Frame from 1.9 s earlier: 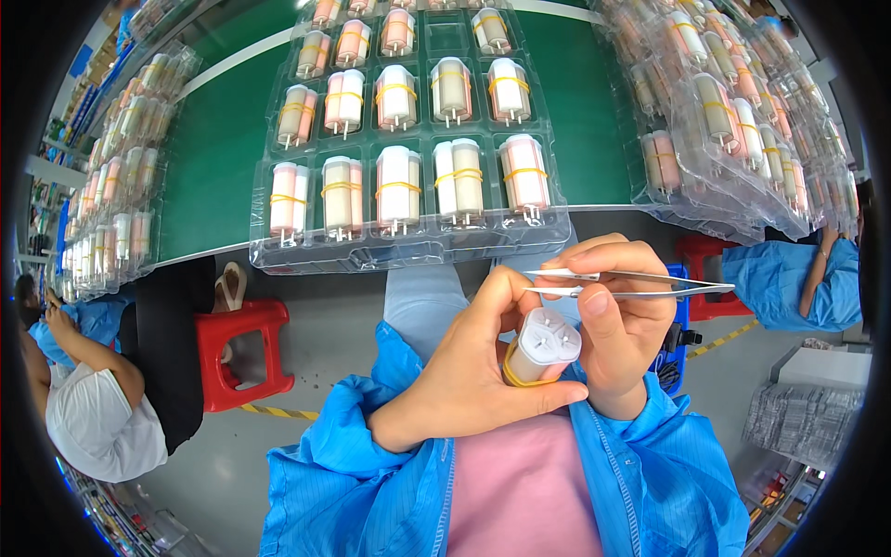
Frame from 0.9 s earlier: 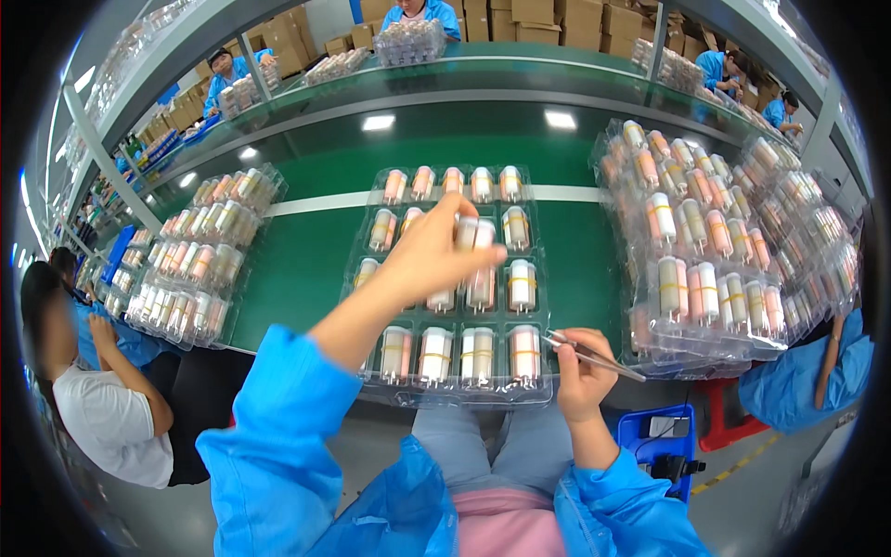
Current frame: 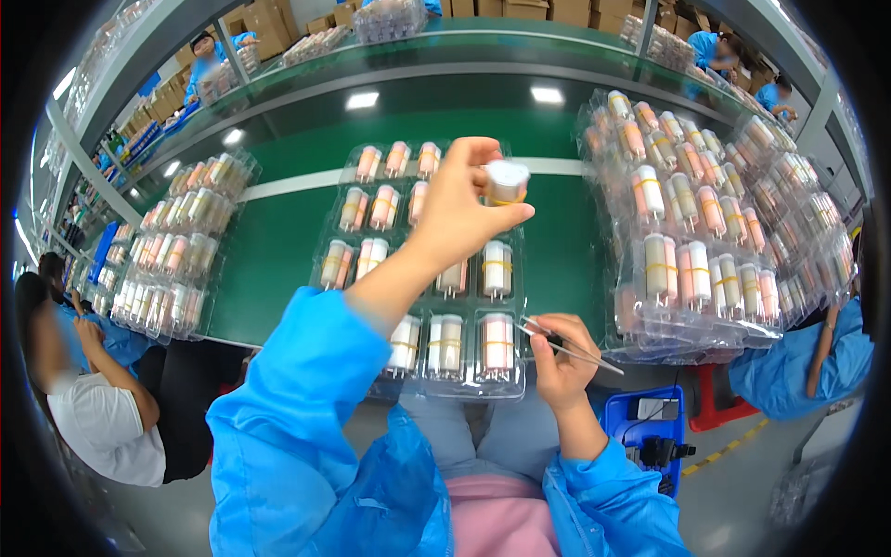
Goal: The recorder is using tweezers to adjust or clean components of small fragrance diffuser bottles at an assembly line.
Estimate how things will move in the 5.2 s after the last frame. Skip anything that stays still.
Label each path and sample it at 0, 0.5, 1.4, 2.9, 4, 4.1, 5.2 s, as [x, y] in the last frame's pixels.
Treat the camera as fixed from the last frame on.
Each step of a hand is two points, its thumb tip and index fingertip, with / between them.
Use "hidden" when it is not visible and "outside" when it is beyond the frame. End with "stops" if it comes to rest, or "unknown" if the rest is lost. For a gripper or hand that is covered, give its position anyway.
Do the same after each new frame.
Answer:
metal tweezers with white tips: [571, 348] [577, 376] [532, 440] [528, 439] [529, 438] [531, 443] [539, 443]
rubber-banded bundle of three diffuser bottles: [505, 182] [463, 425] [474, 435] stops
left hand: [523, 214]/[504, 169] [499, 436]/[477, 422] [498, 434]/[476, 423] [496, 437]/[474, 425] [492, 436]/[474, 429] [490, 434]/[474, 424] [490, 444]/[474, 433]
right hand: [534, 335]/[543, 322] [551, 380]/[548, 356] [481, 447]/[482, 428] [478, 446]/[478, 430] [476, 450]/[479, 438] [474, 448]/[477, 440] [492, 449]/[495, 429]

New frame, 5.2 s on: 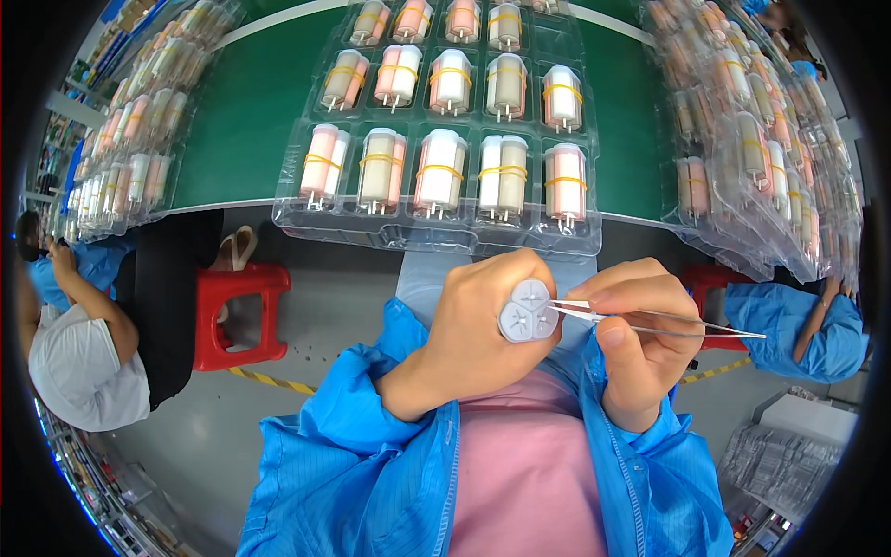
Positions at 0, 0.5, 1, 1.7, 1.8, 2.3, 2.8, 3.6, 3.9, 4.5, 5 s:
metal tweezers with white tips: [654, 322] [641, 328] [638, 333] [639, 323] [639, 323] [638, 320] [639, 329] [654, 321] [650, 328] [641, 348] [641, 366]
right hand: [587, 327]/[595, 298] [558, 334]/[572, 309] [549, 337]/[565, 311] [563, 326]/[574, 299] [564, 327]/[574, 300] [561, 323]/[571, 299] [550, 320]/[561, 307] [589, 326]/[597, 303] [580, 337]/[588, 309] [550, 340]/[571, 314] [546, 344]/[560, 323]

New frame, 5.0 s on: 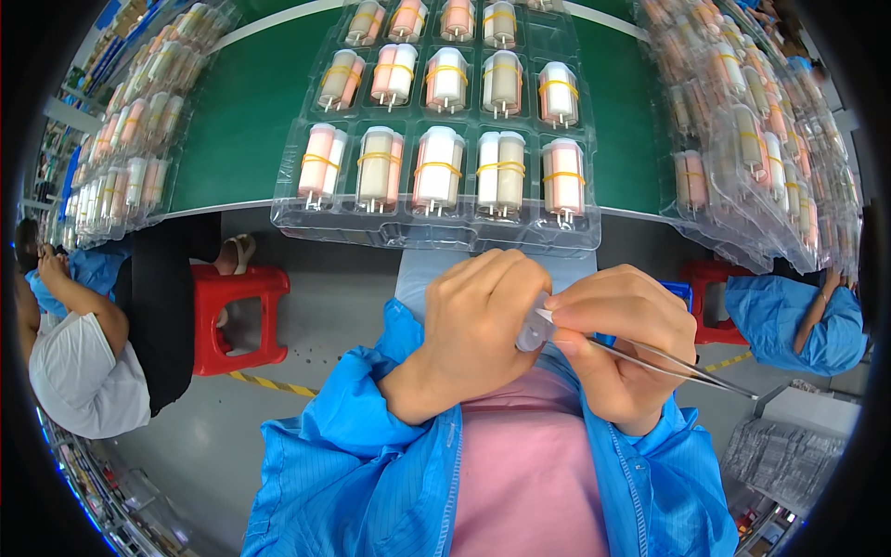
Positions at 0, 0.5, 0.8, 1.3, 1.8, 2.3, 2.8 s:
metal tweezers with white tips: [646, 358] [686, 316] [671, 318] [657, 326] [648, 331] [641, 329] [641, 317]
rubber-banded bundle of three diffuser bottles: [533, 323] [559, 309] [547, 322] [536, 311] [533, 309] stops
left hand: [541, 310]/[537, 297] [569, 347]/[582, 278] [586, 346]/[571, 275] [567, 319]/[554, 295] [566, 312]/[552, 291] [555, 313]/[548, 292] [557, 311]/[547, 293]
right hand: [550, 339]/[564, 316] [642, 322]/[643, 287] [610, 327]/[615, 292] [577, 344]/[591, 306] [557, 342]/[572, 313] [553, 348]/[568, 317] [558, 336]/[568, 310]

